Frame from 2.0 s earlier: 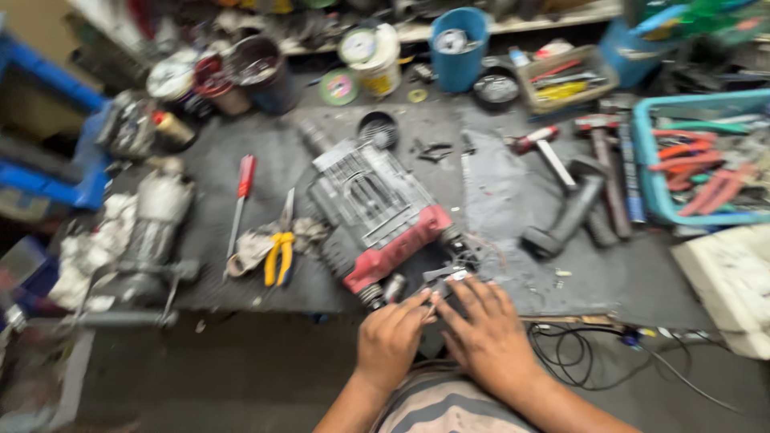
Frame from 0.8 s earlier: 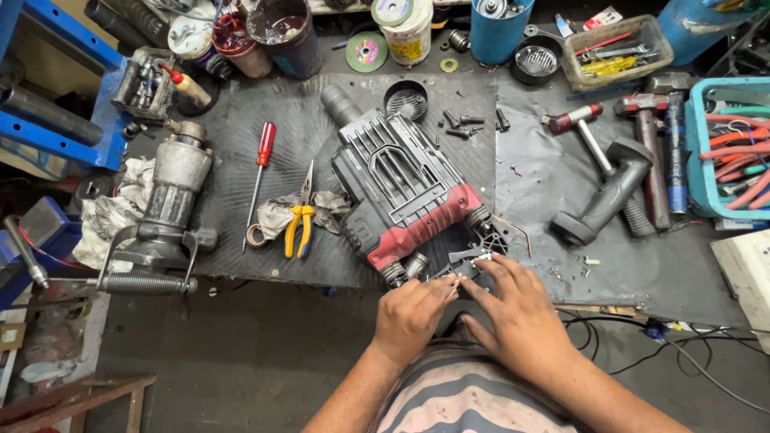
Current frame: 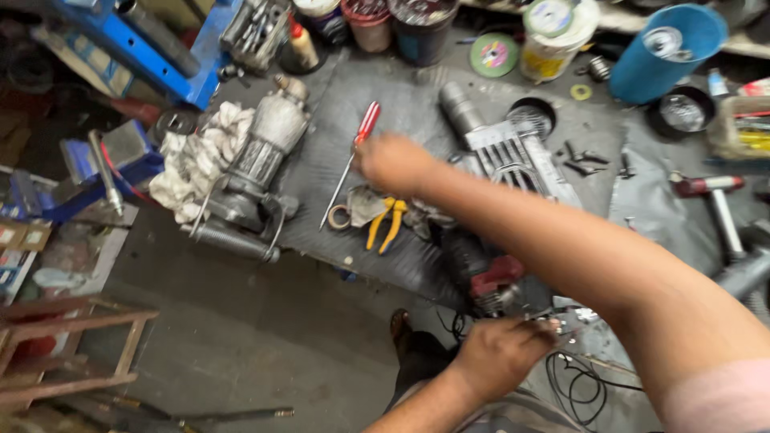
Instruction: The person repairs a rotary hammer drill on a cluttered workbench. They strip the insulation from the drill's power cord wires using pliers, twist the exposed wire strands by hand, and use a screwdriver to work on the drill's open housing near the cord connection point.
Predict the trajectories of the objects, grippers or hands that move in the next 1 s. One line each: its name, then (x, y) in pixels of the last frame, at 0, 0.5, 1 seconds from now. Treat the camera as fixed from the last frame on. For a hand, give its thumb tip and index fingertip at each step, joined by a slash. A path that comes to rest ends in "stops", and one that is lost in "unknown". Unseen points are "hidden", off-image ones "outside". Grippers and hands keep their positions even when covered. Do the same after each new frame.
red-handled screwdriver: (355, 150) (376, 160) (677, 295)
right hand: (351, 173)/(352, 166) (382, 138)/(380, 133) (688, 291)/(685, 277)

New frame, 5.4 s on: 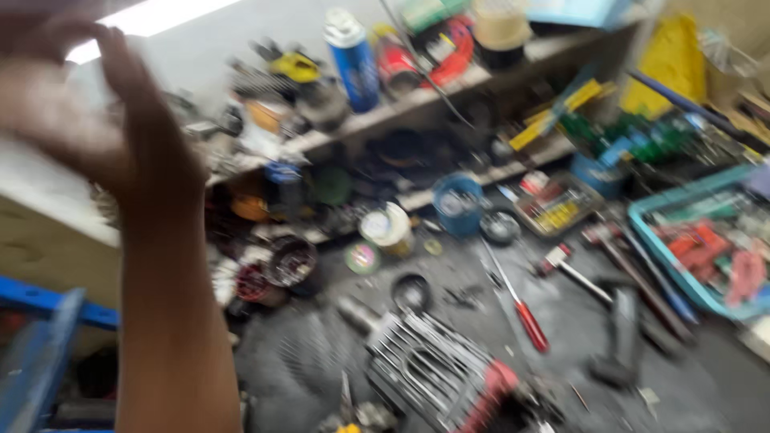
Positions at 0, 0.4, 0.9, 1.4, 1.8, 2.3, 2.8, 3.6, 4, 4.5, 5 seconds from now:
red-handled screwdriver: (517, 303) (517, 303) (517, 303) (517, 303) (517, 303) (517, 303) (517, 303) (516, 305) (643, 302) outside (653, 421)
left hand: (113, 13)/(104, 2) outside outside outside outside outside outside stops
right hand: (511, 424)/(495, 406) outside outside outside outside outside outside (510, 340)/(529, 315) (617, 325)/(631, 302) outside (766, 417)/(672, 425)

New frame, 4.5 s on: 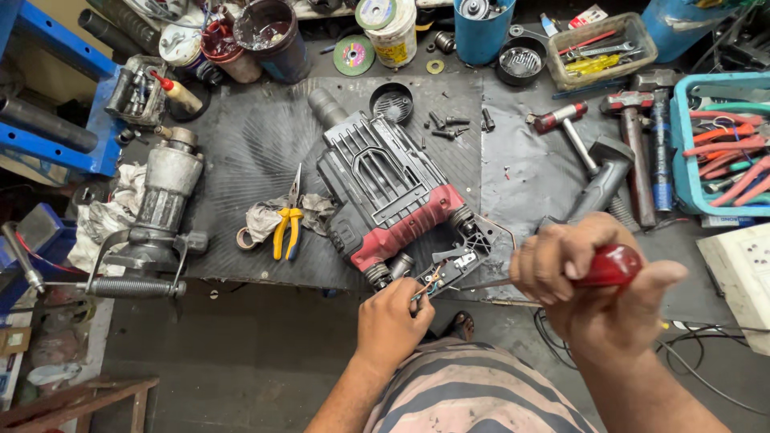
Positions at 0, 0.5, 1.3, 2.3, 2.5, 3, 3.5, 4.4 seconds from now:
red-handled screwdriver: (571, 272) (578, 247) (699, 214) (574, 280) (571, 280) (523, 283) (463, 314) (447, 313)
right hand: (687, 271)/(578, 272) (715, 241)/(599, 247) outside/(767, 212) (694, 290)/(605, 289) (689, 289)/(602, 288) (549, 317)/(515, 279) (459, 351)/(472, 302) (408, 376)/(441, 292)

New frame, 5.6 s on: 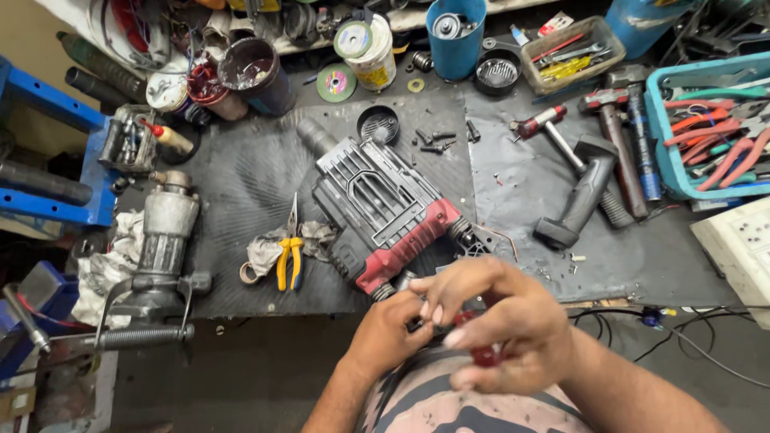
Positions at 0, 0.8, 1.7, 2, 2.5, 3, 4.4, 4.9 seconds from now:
red-handled screwdriver: (476, 340) (502, 324) hidden hidden hidden hidden (622, 372) (557, 231)
power cord end with brown and blue wires: hidden (427, 307) (418, 316) (426, 309) (424, 310) (419, 315) (430, 317) (430, 326)
left hand: (432, 326)/(430, 311) (431, 313)/(419, 311) (431, 314)/(416, 308) (432, 312)/(420, 309) (433, 310)/(420, 309) (433, 316)/(419, 311) (424, 347)/(429, 325) (424, 339)/(421, 335)
right hand: (464, 385)/(460, 344) (492, 358)/(505, 360) (489, 343)/(510, 341) (491, 311)/(459, 317) (480, 294)/(464, 316) (475, 332)/(483, 345) (684, 398)/(601, 388) (529, 236)/(529, 213)

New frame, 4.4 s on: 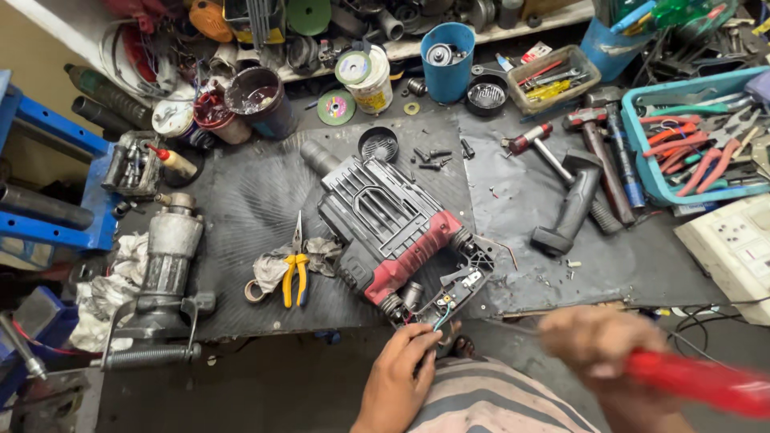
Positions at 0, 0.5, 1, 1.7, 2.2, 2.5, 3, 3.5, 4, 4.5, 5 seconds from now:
red-handled screwdriver: (626, 361) (552, 237) (536, 227) stops
yellow-handled needle-nose pliers: (296, 260) (296, 260) (296, 260) (296, 260) (296, 260) (296, 260) (296, 260) (290, 262) (283, 309) (327, 320) (311, 328)
short brown wire piece: (504, 247) (504, 247) (504, 247) (504, 247) (504, 247) (504, 247) (504, 247) (531, 254) (478, 331) (397, 365) (372, 376)
power cord end with brown and blue wires: (440, 322) (439, 331) (433, 345) (445, 339) (441, 347) (446, 348) (442, 323) stops
left hand: (434, 355)/(437, 332) (432, 349)/(429, 345) (421, 377)/(412, 372) (425, 365)/(414, 357) (403, 370)/(408, 348) (378, 381)/(385, 352) (354, 417)/(350, 410) (316, 294)/(277, 258) (299, 336)/(313, 299) (363, 340)/(371, 335) (347, 337)/(353, 333)
right hand: (684, 377)/(607, 377) (526, 243)/(525, 221) (508, 274)/(502, 258) (446, 381)/(444, 367) (437, 393)/(437, 380) (445, 387)/(448, 376) (507, 258)/(523, 256) (519, 261)/(528, 269) (469, 360)/(472, 354) (414, 402)/(417, 397) (391, 417)/(394, 423)

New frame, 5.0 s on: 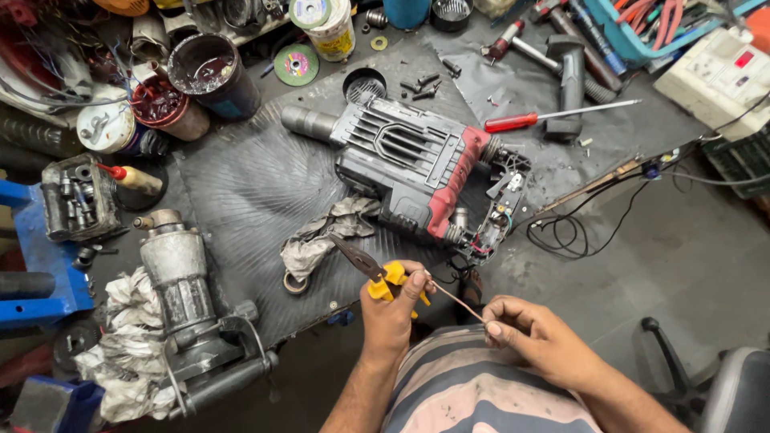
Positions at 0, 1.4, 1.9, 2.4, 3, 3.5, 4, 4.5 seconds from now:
yellow-handled needle-nose pliers: (384, 280) (510, 284) (558, 274) (553, 280) (580, 291) (295, 295) (349, 235) (349, 235)
short brown wire piece: (457, 301) (542, 269) (540, 274) (548, 273) (577, 280) (559, 262) (543, 268) (549, 252)
left hand: (421, 275)/(422, 271) (505, 294)/(483, 257) (520, 294)/(507, 242) (523, 294)/(515, 269) (569, 298)/(553, 281) (305, 283)/(257, 284) (496, 272)/(504, 247) (528, 266)/(525, 258)
right hand: (489, 328)/(489, 334) (548, 270)/(542, 269) (546, 274)/(547, 275) (556, 278)/(544, 277) (585, 291)/(580, 288) (583, 267)/(573, 285) (562, 270)/(561, 289) (564, 256)/(555, 245)

